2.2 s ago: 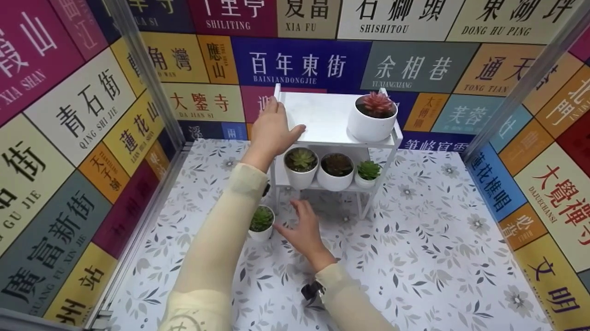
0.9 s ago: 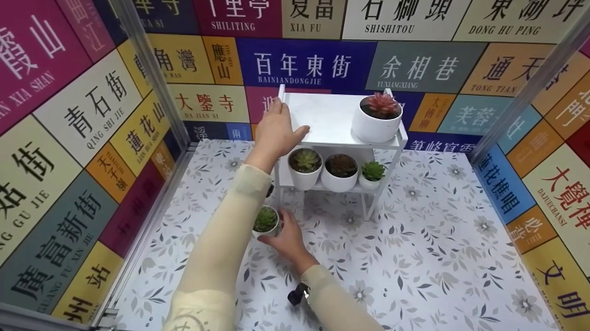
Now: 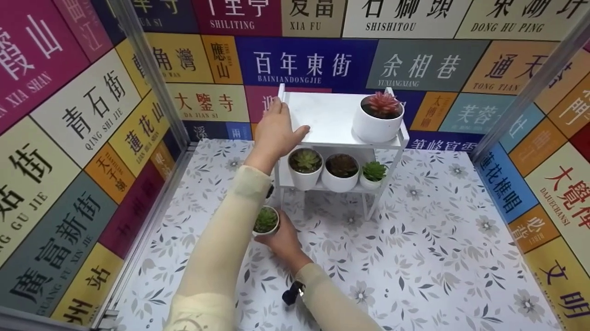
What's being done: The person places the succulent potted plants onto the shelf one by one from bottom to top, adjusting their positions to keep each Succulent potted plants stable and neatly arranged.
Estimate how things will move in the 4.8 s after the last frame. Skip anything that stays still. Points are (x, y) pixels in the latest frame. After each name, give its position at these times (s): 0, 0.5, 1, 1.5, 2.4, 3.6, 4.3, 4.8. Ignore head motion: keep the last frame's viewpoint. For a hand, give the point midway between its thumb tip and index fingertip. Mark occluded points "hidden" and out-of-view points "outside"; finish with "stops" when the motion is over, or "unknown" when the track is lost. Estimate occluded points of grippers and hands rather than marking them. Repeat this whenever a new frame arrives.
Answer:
green succulent in white pot: (265, 222) (268, 224) (272, 227) (279, 232) (288, 234) (300, 236) (311, 227) (319, 218)
right hand: (270, 218) (272, 220) (278, 224) (283, 229) (292, 231) (306, 233) (315, 224) (323, 213)

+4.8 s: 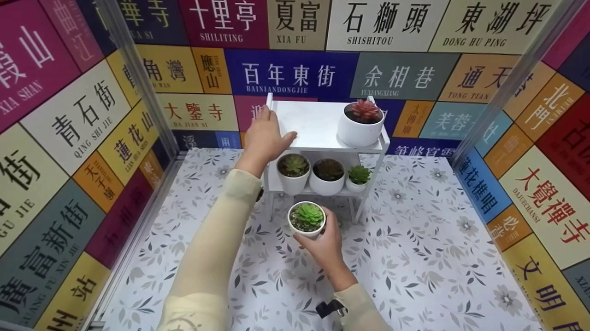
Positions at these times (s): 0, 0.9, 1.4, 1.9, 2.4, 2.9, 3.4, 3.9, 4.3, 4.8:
green succulent in white pot: (307, 220) (316, 205) (324, 193) (327, 179) (334, 161) (336, 144) (330, 135) (330, 129) stops
right hand: (311, 216) (320, 202) (328, 189) (331, 173) (338, 154) (340, 137) (335, 129) (338, 123) (338, 124) (336, 130)

